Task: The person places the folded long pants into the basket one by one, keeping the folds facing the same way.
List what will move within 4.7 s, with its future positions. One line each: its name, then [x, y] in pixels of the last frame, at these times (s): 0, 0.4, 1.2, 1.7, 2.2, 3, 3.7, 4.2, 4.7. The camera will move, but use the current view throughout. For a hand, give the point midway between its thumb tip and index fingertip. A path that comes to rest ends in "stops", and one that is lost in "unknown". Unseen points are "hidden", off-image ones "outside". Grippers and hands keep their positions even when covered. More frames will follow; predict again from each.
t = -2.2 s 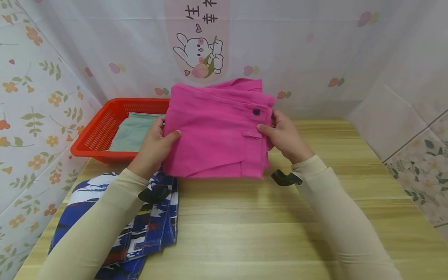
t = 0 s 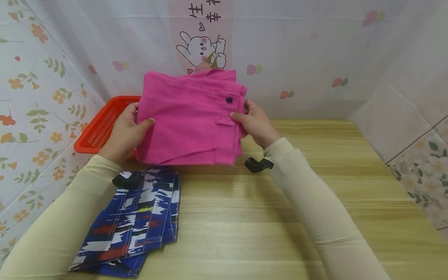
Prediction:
folded pink pants: [190, 119] [186, 115] [178, 110] [171, 108] [163, 107] [152, 105] [144, 109] [142, 114] [145, 120]
left hand: [152, 110] [147, 106] [139, 102] [132, 98] [126, 96] [114, 95] [107, 96] [110, 99] [116, 104]
right hand: [235, 108] [231, 104] [223, 101] [216, 101] [208, 99] [197, 100] [189, 104] [187, 112] [184, 118]

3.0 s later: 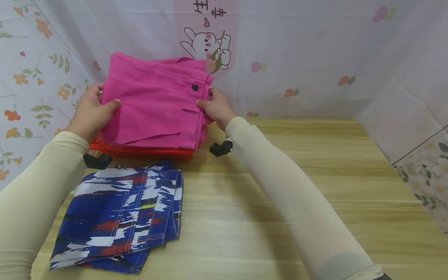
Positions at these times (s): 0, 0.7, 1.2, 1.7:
folded pink pants: [155, 103] [148, 106] [146, 111] [149, 117]
left hand: [118, 91] [111, 93] [114, 96] [120, 101]
right hand: [201, 97] [193, 101] [191, 110] [188, 116]

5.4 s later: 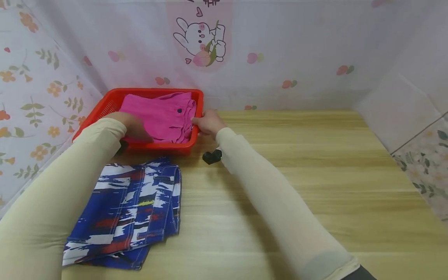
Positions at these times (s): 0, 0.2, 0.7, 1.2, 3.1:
folded pink pants: [158, 116] [155, 110] [152, 109] [149, 107] [143, 115]
left hand: [154, 139] [167, 142] [178, 139] [191, 126] [192, 118]

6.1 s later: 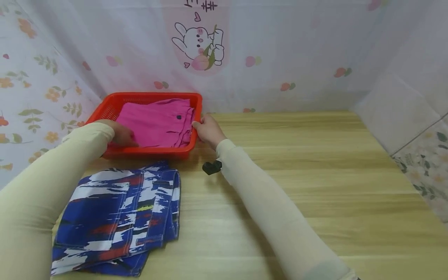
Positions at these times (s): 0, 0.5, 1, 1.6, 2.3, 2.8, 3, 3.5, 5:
left hand: [137, 147] [136, 145] [137, 144] [135, 136] [82, 172] unknown
right hand: [197, 124] [197, 124] [197, 123] [197, 124] [199, 125] [198, 154] [187, 170] [169, 184] [168, 183]

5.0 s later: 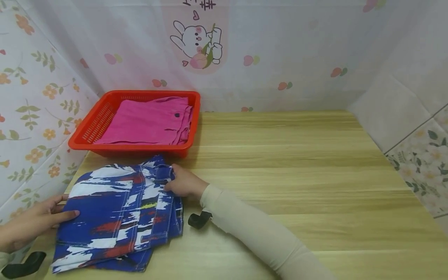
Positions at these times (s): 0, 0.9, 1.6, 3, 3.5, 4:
folded blue, white and red patterned pants: [120, 214] [123, 212] [122, 211] [118, 205] [114, 196] [116, 185]
left hand: [77, 204] [84, 203] [81, 199] [72, 193] [63, 189] [62, 179]
right hand: [166, 180] [168, 182] [167, 181] [164, 175] [163, 168] [168, 157]

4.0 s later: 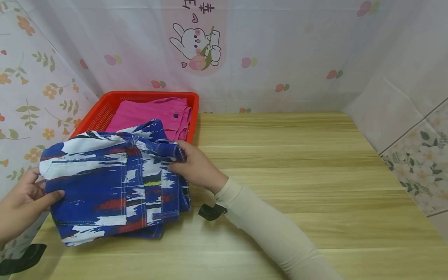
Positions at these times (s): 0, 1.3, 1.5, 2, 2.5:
folded blue, white and red patterned pants: [115, 184] [118, 169] [118, 167] [117, 155] [117, 152]
left hand: [62, 178] [58, 162] [58, 160] [57, 148] [55, 144]
right hand: [167, 156] [178, 147] [177, 145] [179, 133] [180, 131]

